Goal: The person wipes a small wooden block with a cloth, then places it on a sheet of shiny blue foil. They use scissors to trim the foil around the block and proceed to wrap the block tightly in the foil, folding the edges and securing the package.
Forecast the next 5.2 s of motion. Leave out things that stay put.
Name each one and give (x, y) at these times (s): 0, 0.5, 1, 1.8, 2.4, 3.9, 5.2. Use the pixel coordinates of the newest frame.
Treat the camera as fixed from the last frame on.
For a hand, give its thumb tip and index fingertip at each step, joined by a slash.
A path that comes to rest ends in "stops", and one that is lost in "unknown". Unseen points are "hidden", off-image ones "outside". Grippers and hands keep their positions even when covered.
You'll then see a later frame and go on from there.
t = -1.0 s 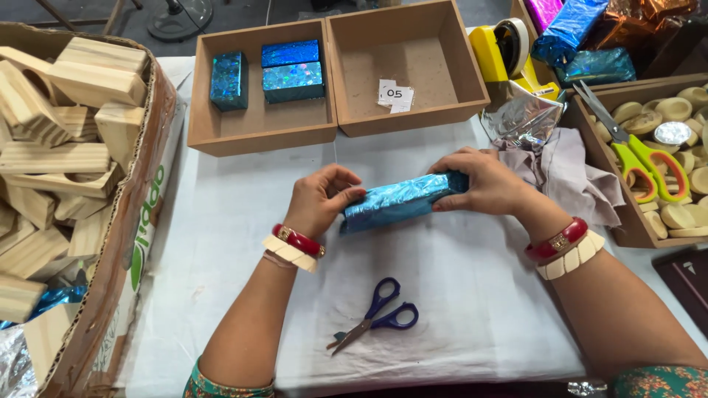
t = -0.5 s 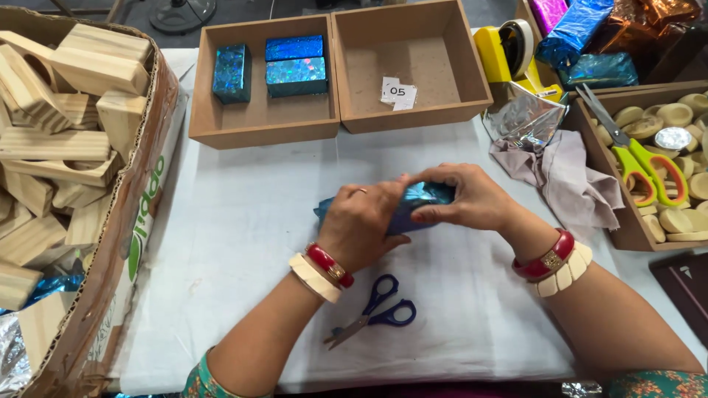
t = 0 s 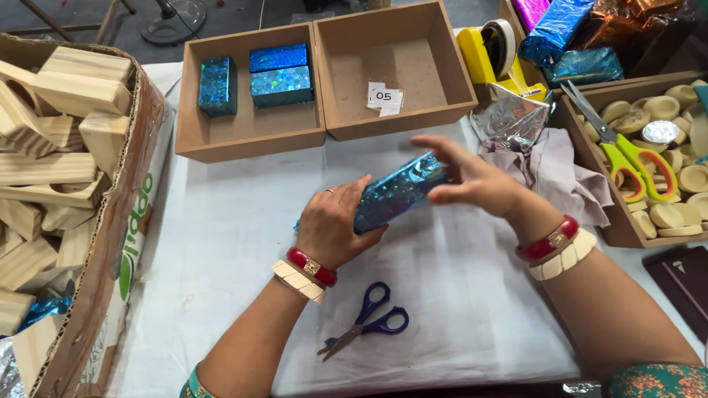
block wrapped in shiny blue foil: (382, 199) (386, 179) (415, 184) (412, 185) (411, 178) (382, 182) (386, 185)
left hand: (383, 228)/(367, 176) (382, 217)/(368, 190) (406, 233)/(402, 213) (400, 237)/(376, 195) (372, 205)/(371, 182) (344, 180)/(341, 170) (368, 190)/(351, 154)
right hand: (432, 184)/(419, 144) (453, 146)/(447, 140) (425, 179)/(407, 157) (446, 155)/(421, 143) (439, 156)/(428, 143) (409, 205)/(410, 161) (410, 201)/(419, 159)

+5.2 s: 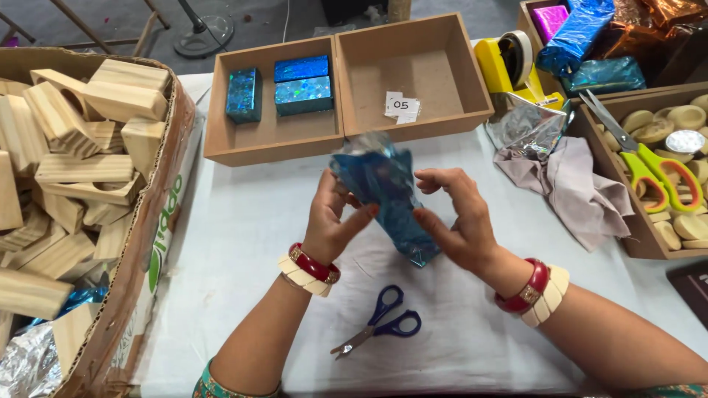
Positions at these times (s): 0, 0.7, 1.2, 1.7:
block wrapped in shiny blue foil: (389, 199) (417, 219) (423, 227) (424, 233)
left hand: (372, 203)/(357, 168) (404, 236)/(377, 201) (414, 241)/(398, 221) (421, 254)/(408, 222)
right hand: (412, 215)/(422, 174) (439, 205)/(422, 189) (428, 212)/(415, 184) (421, 211)/(417, 197)

